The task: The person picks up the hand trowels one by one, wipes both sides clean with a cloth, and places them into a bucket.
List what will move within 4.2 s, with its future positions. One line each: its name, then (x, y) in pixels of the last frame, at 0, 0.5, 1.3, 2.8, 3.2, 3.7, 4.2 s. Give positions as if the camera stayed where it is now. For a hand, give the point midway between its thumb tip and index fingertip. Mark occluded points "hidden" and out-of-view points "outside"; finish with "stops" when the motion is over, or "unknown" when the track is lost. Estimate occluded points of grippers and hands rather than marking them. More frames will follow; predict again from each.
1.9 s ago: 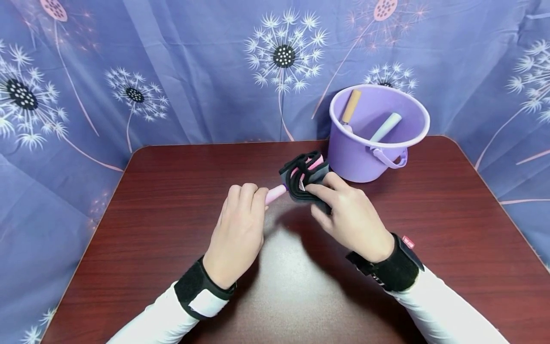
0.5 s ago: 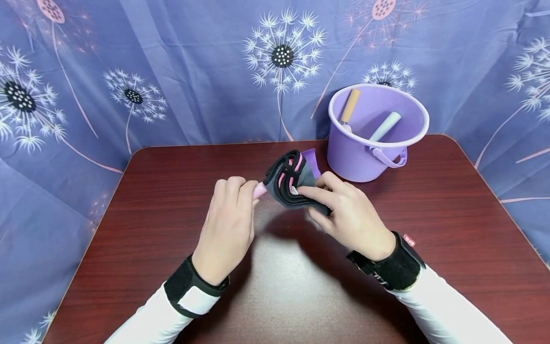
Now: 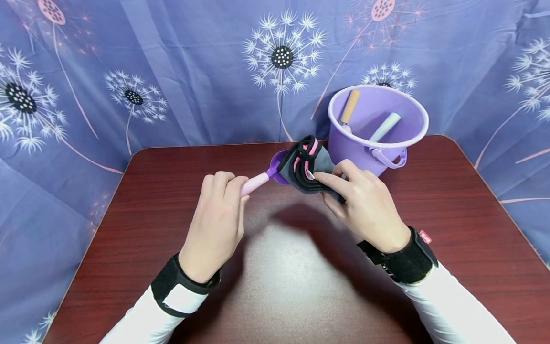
purple trowel with pink handle: (272, 173) (275, 176) (285, 187) (284, 184) stops
folded grey and pink cloth: (310, 169) (312, 170) (315, 182) (329, 156) (334, 153) (336, 153) (331, 157)
left hand: (249, 188) (253, 190) (267, 199) (262, 197) stops
right hand: (322, 183) (321, 186) (315, 183) (337, 171) (344, 167) (345, 168) (332, 175)

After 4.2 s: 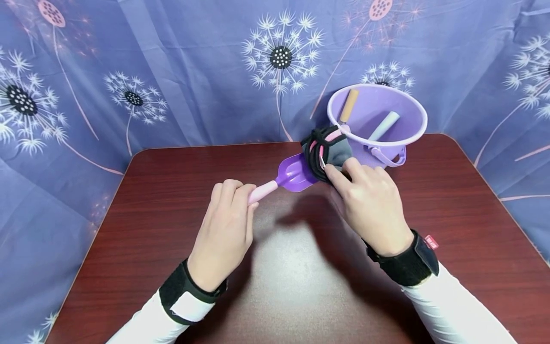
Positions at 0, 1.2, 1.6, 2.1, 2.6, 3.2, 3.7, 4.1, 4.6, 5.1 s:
purple trowel with pink handle: (281, 181) (275, 186) (275, 194) (289, 188) (291, 189) (289, 189) (285, 189) (283, 187) (283, 182) (281, 183)
folded grey and pink cloth: (329, 156) (300, 170) (298, 172) (317, 152) (333, 146) (327, 150) (307, 159) (300, 162) (298, 159) (309, 153)
left hand: (258, 195) (260, 198) (262, 206) (264, 209) (265, 209) (262, 211) (259, 210) stops
right hand: (331, 174) (314, 186) (310, 189) (332, 168) (347, 162) (338, 165) (322, 174) (314, 178) (317, 175) (326, 167)

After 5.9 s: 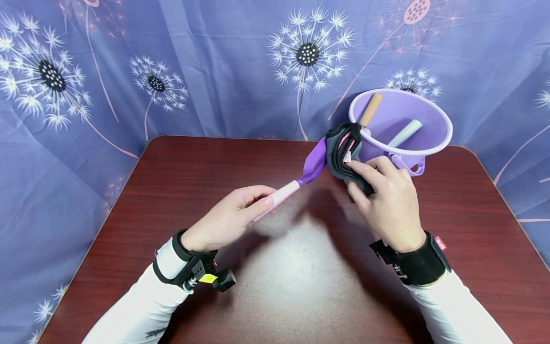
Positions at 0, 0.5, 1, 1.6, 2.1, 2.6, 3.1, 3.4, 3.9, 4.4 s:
folded grey and pink cloth: (346, 155) (347, 166) (344, 172) (328, 183) (321, 181) (330, 171) (346, 161) (351, 158) (347, 163) (333, 171)
left hand: (281, 202) (282, 201) (286, 206) (284, 206) (287, 206) (286, 212) (289, 216) (290, 219) (291, 216) (288, 210)
right hand: (352, 170) (349, 175) (343, 180) (328, 194) (323, 198) (335, 187) (350, 175) (353, 172) (349, 177) (333, 188)

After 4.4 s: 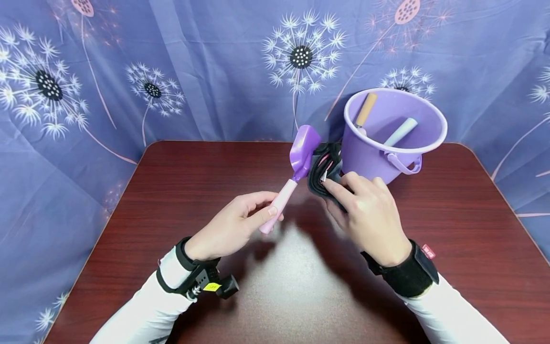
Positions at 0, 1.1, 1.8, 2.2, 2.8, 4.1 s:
purple trowel with pink handle: (297, 177) (291, 170) (301, 182) (310, 189) (307, 187) (287, 187)
folded grey and pink cloth: (327, 171) (325, 170) (343, 172) (338, 187) (327, 201) (336, 205)
left hand: (284, 211) (280, 208) (287, 218) (293, 217) (287, 208) (261, 187)
right hand: (328, 189) (329, 187) (343, 178) (338, 183) (328, 194) (336, 186)

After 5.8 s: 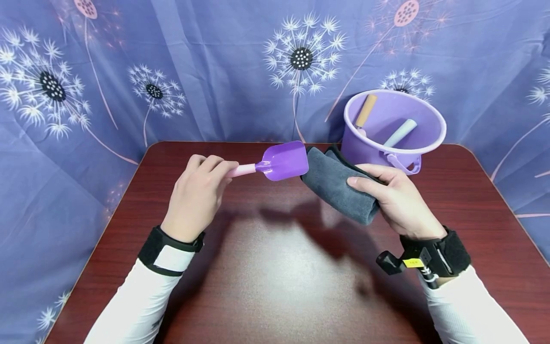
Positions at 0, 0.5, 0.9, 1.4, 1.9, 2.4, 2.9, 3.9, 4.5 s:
purple trowel with pink handle: (260, 167) (264, 158) (277, 141) (310, 115) (343, 100) (357, 106) (367, 119) (367, 128) (370, 122)
folded grey and pink cloth: (341, 186) (336, 190) (328, 197) (324, 203) (323, 205) stops
left hand: (236, 170) (238, 165) (251, 148) (280, 119) (315, 105) (334, 103) (356, 104) (365, 109) (370, 109)
right hand: (350, 177) (339, 188) (333, 200) (329, 207) (328, 210) stops

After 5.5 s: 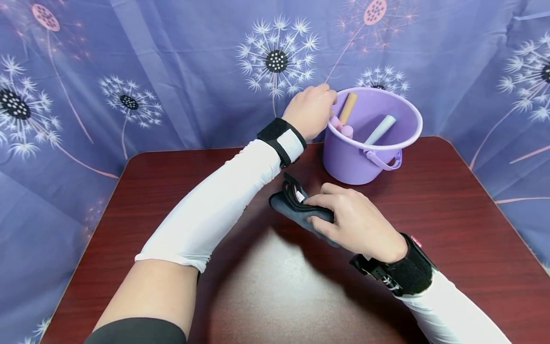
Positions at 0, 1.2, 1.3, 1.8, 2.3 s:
folded grey and pink cloth: (303, 209) (303, 191) (305, 190) (309, 189) (307, 195)
left hand: (335, 105) (273, 145) (267, 152) (243, 180) (238, 197)
right hand: (308, 213) (315, 199) (318, 197) (325, 193) (318, 209)

